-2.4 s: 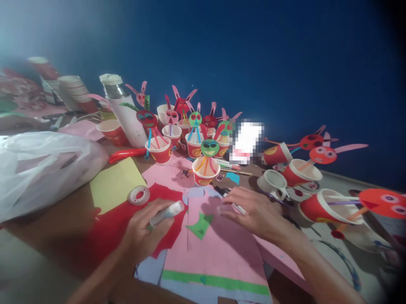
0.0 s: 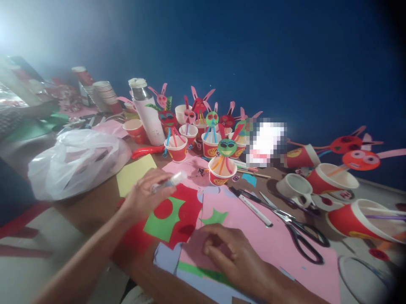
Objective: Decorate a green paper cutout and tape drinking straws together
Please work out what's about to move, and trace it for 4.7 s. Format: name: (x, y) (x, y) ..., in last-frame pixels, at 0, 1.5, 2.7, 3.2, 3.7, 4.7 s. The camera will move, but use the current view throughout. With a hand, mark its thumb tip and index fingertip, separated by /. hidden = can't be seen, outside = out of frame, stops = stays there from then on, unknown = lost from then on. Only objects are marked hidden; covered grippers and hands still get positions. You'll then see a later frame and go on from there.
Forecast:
glue stick: (169, 182) (183, 166) stops
small green paper cutout: (215, 219) (215, 219) (218, 221) (217, 216) (234, 194) (218, 204)
left hand: (175, 187)/(176, 181) (182, 171)/(181, 161) (207, 224)/(208, 228) (208, 190)/(207, 189) (205, 192)/(207, 195) (219, 206)/(212, 205)
right hand: (210, 249)/(197, 238) (205, 251)/(198, 261) (229, 219)/(224, 223) (226, 216)/(231, 218) (239, 196)/(238, 198) (227, 205)/(232, 209)

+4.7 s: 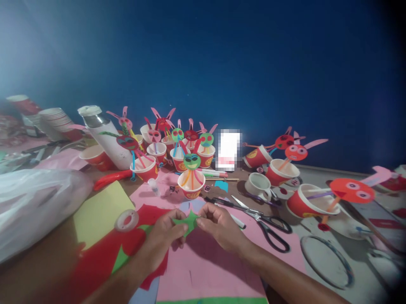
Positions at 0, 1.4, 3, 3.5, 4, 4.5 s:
glue stick: (153, 186) (153, 186) (153, 186) (152, 187) (186, 181) hidden
small green paper cutout: (188, 223) (189, 236) (191, 245) stops
red paper cup with green, red-eared bunny face: (191, 184) (190, 185) (207, 169) (207, 169) (214, 161) (213, 162)
left hand: (190, 224)/(185, 225) (189, 235)/(185, 239) (152, 210)/(160, 212) (154, 193)/(154, 189) (189, 188)/(187, 189) (219, 182)/(220, 176)
right hand: (198, 222)/(203, 224) (196, 196)/(208, 161) (208, 168)/(220, 142) (206, 168)/(217, 142) (217, 158)/(229, 132) (216, 161)/(228, 133)

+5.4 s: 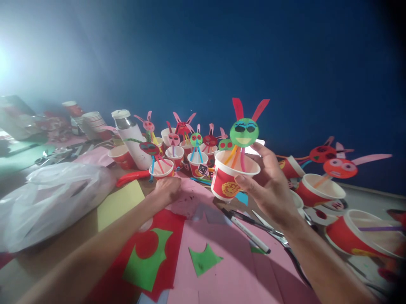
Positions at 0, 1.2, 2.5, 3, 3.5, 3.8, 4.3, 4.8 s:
red paper cup with green, red-eared bunny face: (233, 176) (183, 184) (179, 181) (182, 176) stops
pair of white straws: hidden (158, 220) (165, 217) (163, 218) (169, 222) (212, 245) (217, 231) (218, 230)
left hand: (183, 191)/(181, 185) (143, 229)/(145, 234) (152, 225)/(150, 231) (153, 226)/(151, 232) (158, 234)/(160, 239) (199, 259)/(203, 262) (211, 249)/(206, 257) (211, 244)/(205, 256)
right hand: (236, 175)/(249, 142) (179, 191)/(189, 159) (178, 189)/(175, 176) (186, 184)/(178, 176) (193, 232)/(188, 224) (202, 256)/(200, 239) (216, 225)/(215, 236) (219, 223)/(219, 235)

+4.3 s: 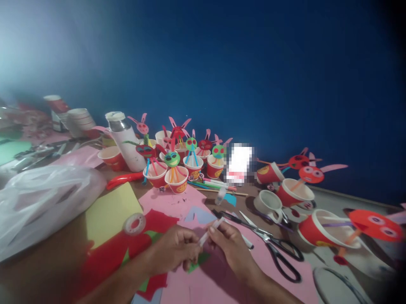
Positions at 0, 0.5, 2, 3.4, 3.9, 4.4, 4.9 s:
pair of white straws: (209, 232) (211, 232) (207, 235) (206, 244) (200, 214) (210, 222) (207, 230)
left hand: (204, 249)/(199, 257) (204, 245)/(198, 256) (203, 251)/(204, 260) (201, 255)/(198, 267) (198, 233)/(199, 240) (205, 245)/(207, 258) (205, 242)/(211, 255)
right hand: (209, 227)/(208, 237) (212, 226)/(211, 236) (208, 231)/(207, 236) (218, 249)/(211, 257) (214, 229)/(208, 230) (207, 229)/(209, 244) (206, 231)/(212, 248)

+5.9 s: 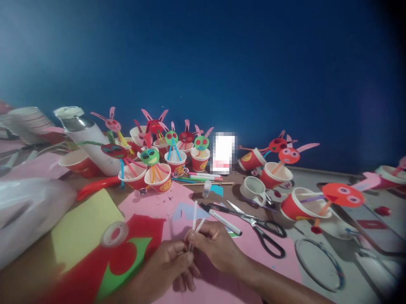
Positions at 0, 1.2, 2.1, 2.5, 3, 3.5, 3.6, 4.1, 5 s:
pair of white straws: (194, 228) (192, 225) (191, 223) (186, 218) (193, 228) (189, 227) (189, 228) (190, 228) (178, 215)
green straw: hidden hidden hidden (207, 188) (193, 239) (192, 236) (191, 238) (191, 238) (181, 214)
left hand: (198, 251)/(194, 271) (190, 242)/(190, 258) (189, 241)/(189, 256) (186, 233)/(191, 245) (192, 249)/(198, 256) (192, 249)/(194, 254) (191, 252)/(194, 254) (188, 253)/(197, 253) (184, 232)/(187, 237)
right hand: (189, 234)/(192, 252) (210, 179)/(205, 181) (210, 177)/(210, 180) (227, 175)/(227, 176) (200, 209)/(201, 214) (199, 201)/(201, 207) (198, 202)/(200, 209) (197, 204)/(200, 211) (183, 217)/(189, 225)

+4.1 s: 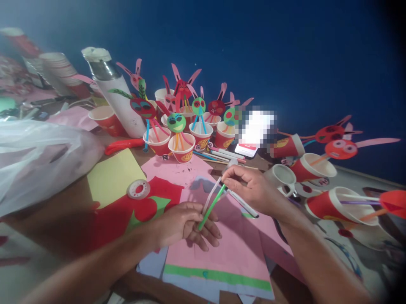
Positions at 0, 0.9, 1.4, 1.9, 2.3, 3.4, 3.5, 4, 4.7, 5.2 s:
pair of white straws: (211, 198) (200, 184) (200, 183) (200, 183) (201, 183) (204, 186) (204, 189) (206, 190) (204, 188) (191, 206)
green straw: (212, 207) (203, 184) (203, 183) (202, 184) (203, 184) (205, 190) (204, 194) (206, 191) (205, 190) (191, 207)
left hand: (207, 219)/(216, 221) (206, 201)/(206, 205) (207, 200)/(208, 204) (207, 200)/(207, 205) (205, 200)/(207, 204) (207, 202)/(209, 209) (203, 199)/(209, 207) (202, 202)/(208, 208) (194, 200)/(197, 209) (175, 219)/(162, 228)
right hand: (223, 178)/(224, 185) (206, 187)/(210, 195) (202, 187)/(208, 194) (201, 187)/(208, 194) (203, 185)/(208, 196) (199, 187)/(202, 197) (200, 187)/(203, 197) (201, 185)/(209, 197) (202, 185)/(207, 195) (195, 215)/(200, 224)

